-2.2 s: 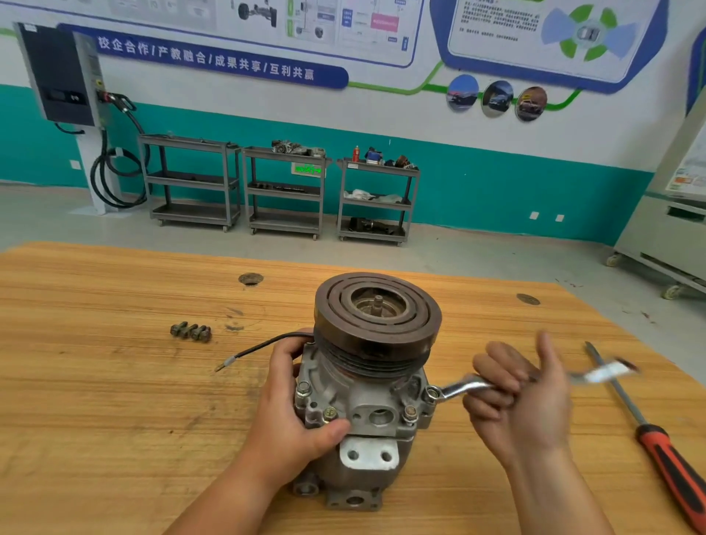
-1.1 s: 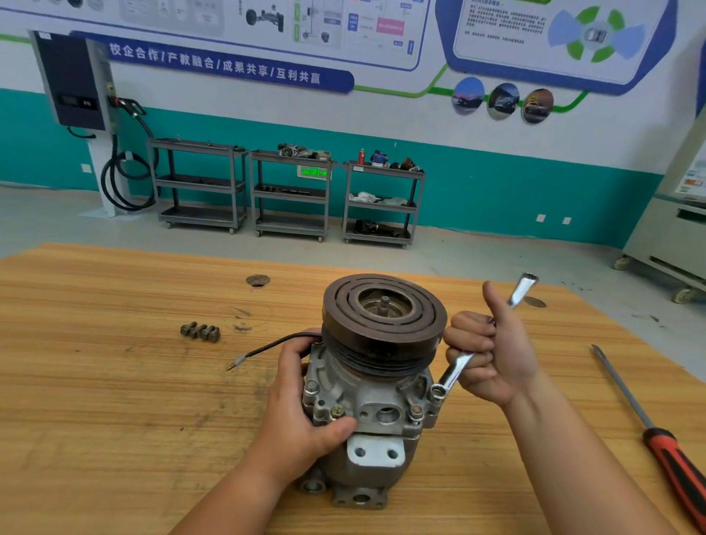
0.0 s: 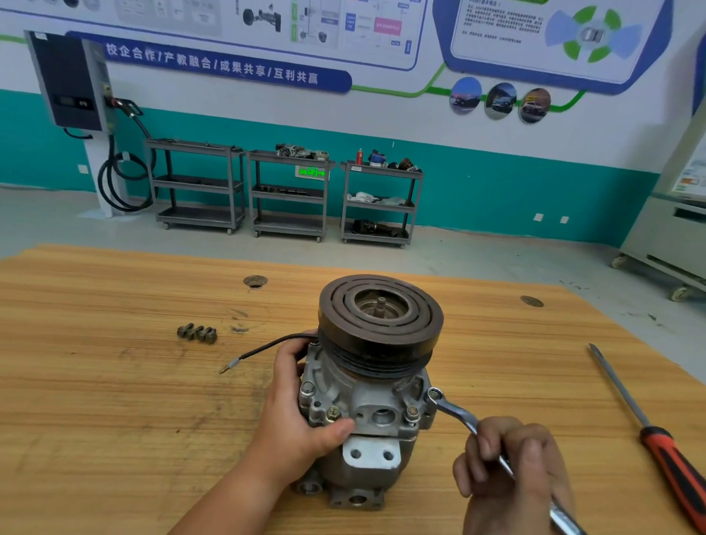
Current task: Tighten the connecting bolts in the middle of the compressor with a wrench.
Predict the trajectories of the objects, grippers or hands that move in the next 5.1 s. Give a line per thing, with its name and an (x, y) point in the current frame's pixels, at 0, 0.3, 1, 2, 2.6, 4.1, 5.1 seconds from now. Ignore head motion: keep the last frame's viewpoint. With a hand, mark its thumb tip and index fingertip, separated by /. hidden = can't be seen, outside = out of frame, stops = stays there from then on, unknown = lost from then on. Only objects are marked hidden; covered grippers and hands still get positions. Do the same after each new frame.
silver ring wrench: (513, 469) (486, 486) (527, 355) (485, 496) (565, 381) (463, 507) (472, 333)
right hand: (534, 409)/(498, 458) (446, 462)/(442, 492) (553, 308)/(532, 361) (439, 451)/(449, 483) (604, 328)/(572, 387) (402, 468)/(434, 504) (465, 289)/(478, 331)

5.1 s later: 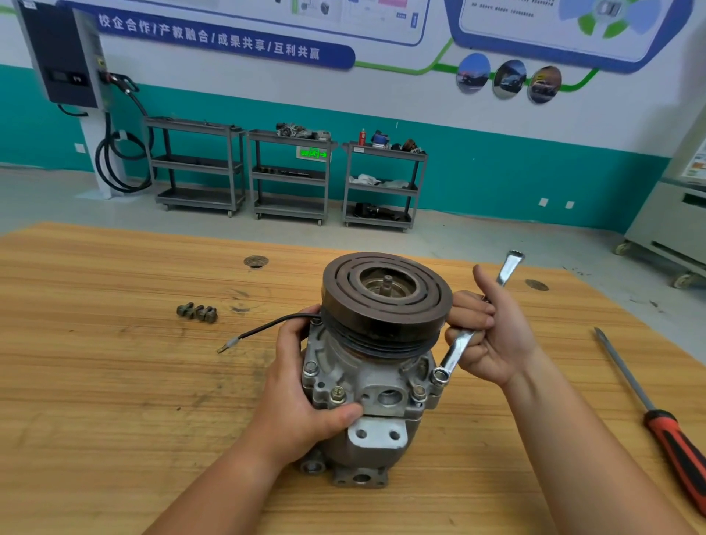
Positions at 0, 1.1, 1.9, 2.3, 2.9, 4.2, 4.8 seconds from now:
silver ring wrench: (480, 314) (429, 488) (502, 319) (504, 328) (513, 332) (554, 346) (514, 344)
left hand: (362, 403)/(325, 311) (371, 402)/(325, 310) (360, 407)/(323, 311) (364, 406)/(325, 308) (366, 410)/(324, 316) (380, 416)/(324, 316) (373, 402)/(330, 311)
right hand: (474, 268)/(486, 312) (397, 419)/(412, 454) (508, 269)/(502, 317) (509, 278)/(509, 329) (546, 307)/(516, 342) (553, 277)/(544, 334) (500, 281)/(503, 330)

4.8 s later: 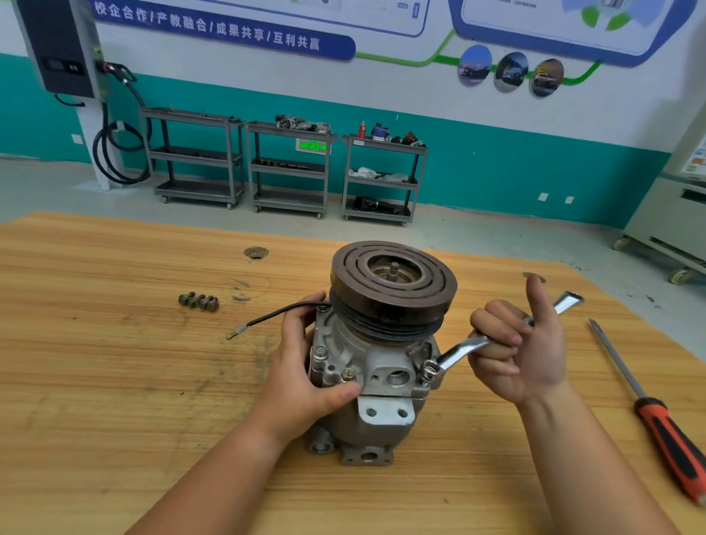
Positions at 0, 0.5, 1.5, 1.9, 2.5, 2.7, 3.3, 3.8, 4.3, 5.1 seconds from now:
silver ring wrench: (510, 331) (570, 402) (495, 307) (544, 452) (535, 512) (516, 498) (543, 362) (488, 328) (482, 324) (558, 377)
left hand: (372, 386)/(330, 299) (354, 375)/(330, 310) (361, 371)/(328, 307) (359, 376)/(323, 290) (423, 498)/(425, 418) (413, 401)/(418, 433) (296, 369)/(314, 349) (325, 350)/(323, 310) (328, 354)/(332, 338) (320, 349)/(335, 344)
right hand: (497, 270)/(499, 317) (604, 328)/(558, 395) (509, 243)/(505, 301) (591, 383)/(538, 456) (559, 398)/(528, 417) (519, 450)/(478, 414) (491, 365)/(481, 392) (462, 343)/(451, 371) (456, 340)/(446, 364) (465, 362)/(484, 391)

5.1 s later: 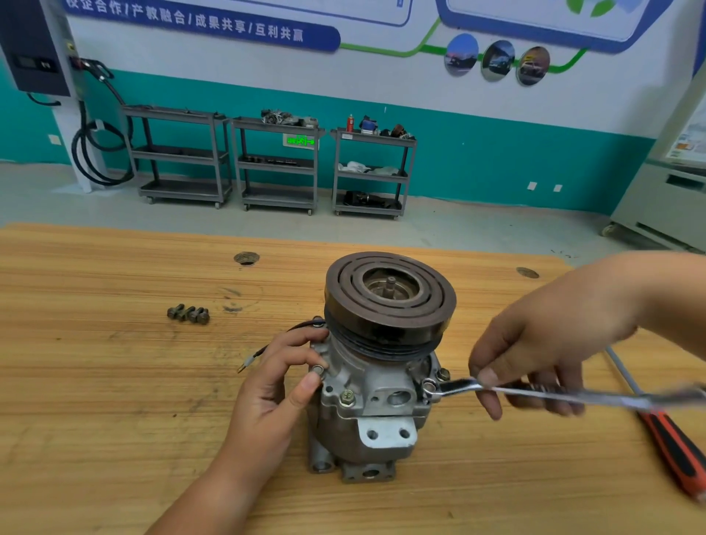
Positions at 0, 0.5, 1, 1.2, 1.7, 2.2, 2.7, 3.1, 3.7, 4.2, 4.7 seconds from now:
silver ring wrench: (563, 395) (455, 486) (524, 337) (488, 324) (515, 359) (520, 363) (443, 501) (540, 372) (499, 320) (513, 335) (517, 483)
left hand: (317, 371)/(332, 365) (316, 370)/(334, 362) (319, 372)/(332, 359) (319, 370)/(332, 356) (322, 370)/(330, 356) (350, 409)/(328, 354) stops
right hand: (467, 379)/(487, 410) (451, 488)/(404, 451) (477, 358)/(449, 363) (454, 348)/(435, 362) (499, 362)/(466, 382) (469, 376)/(475, 395) (420, 440)/(419, 486) (505, 382)/(483, 390) (455, 356)/(436, 372) (466, 363)/(435, 370) (461, 437)/(478, 472)

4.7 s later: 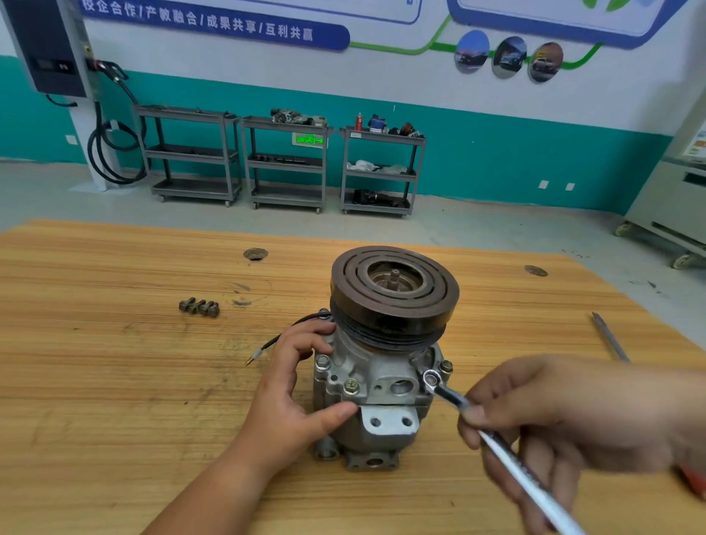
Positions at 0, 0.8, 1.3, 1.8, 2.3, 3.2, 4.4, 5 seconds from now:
silver ring wrench: (513, 466) (550, 358) (555, 449) (495, 454) (510, 319) (409, 477) (502, 476) (513, 479)
metal compressor with pulley: (384, 361) (384, 361) (384, 361) (383, 361) (383, 362) (382, 363) (383, 362) (382, 345)
left hand: (357, 400)/(333, 345) (356, 398)/(333, 344) (354, 399)/(333, 346) (355, 395)/(333, 343) (351, 396)/(334, 344) (363, 401)/(334, 342) (377, 438)/(338, 340) (377, 412)/(341, 321)
right hand: (460, 422)/(475, 455) (494, 364)/(453, 373) (471, 415)/(488, 440) (475, 436)/(434, 435) (457, 350)/(440, 358) (409, 493)/(374, 450) (456, 423)/(471, 463) (475, 427)/(425, 423)

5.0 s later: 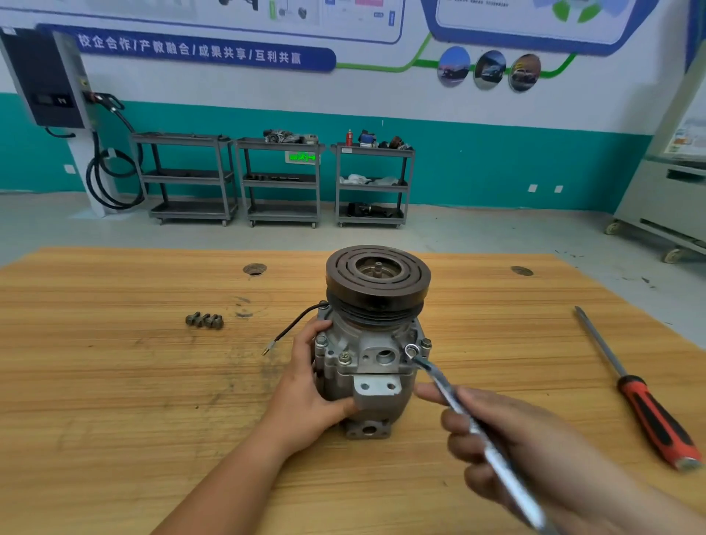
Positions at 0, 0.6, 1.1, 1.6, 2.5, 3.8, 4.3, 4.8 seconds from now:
silver ring wrench: (482, 441) (509, 305) (472, 292) (373, 409) (493, 309) (436, 381) (479, 303) (453, 403)
left hand: (372, 403)/(335, 322) (365, 388)/(334, 311) (371, 390)/(339, 314) (378, 396)/(339, 314) (371, 392)/(337, 314) (370, 398)/(339, 317) (367, 393)/(338, 317) (367, 400)/(338, 318)
right hand: (450, 401)/(409, 401) (454, 310)/(485, 329) (434, 315)/(447, 332) (388, 350)/(374, 376) (443, 318)/(446, 336) (414, 391)/(396, 371) (432, 317)/(426, 320) (415, 355)/(424, 387)

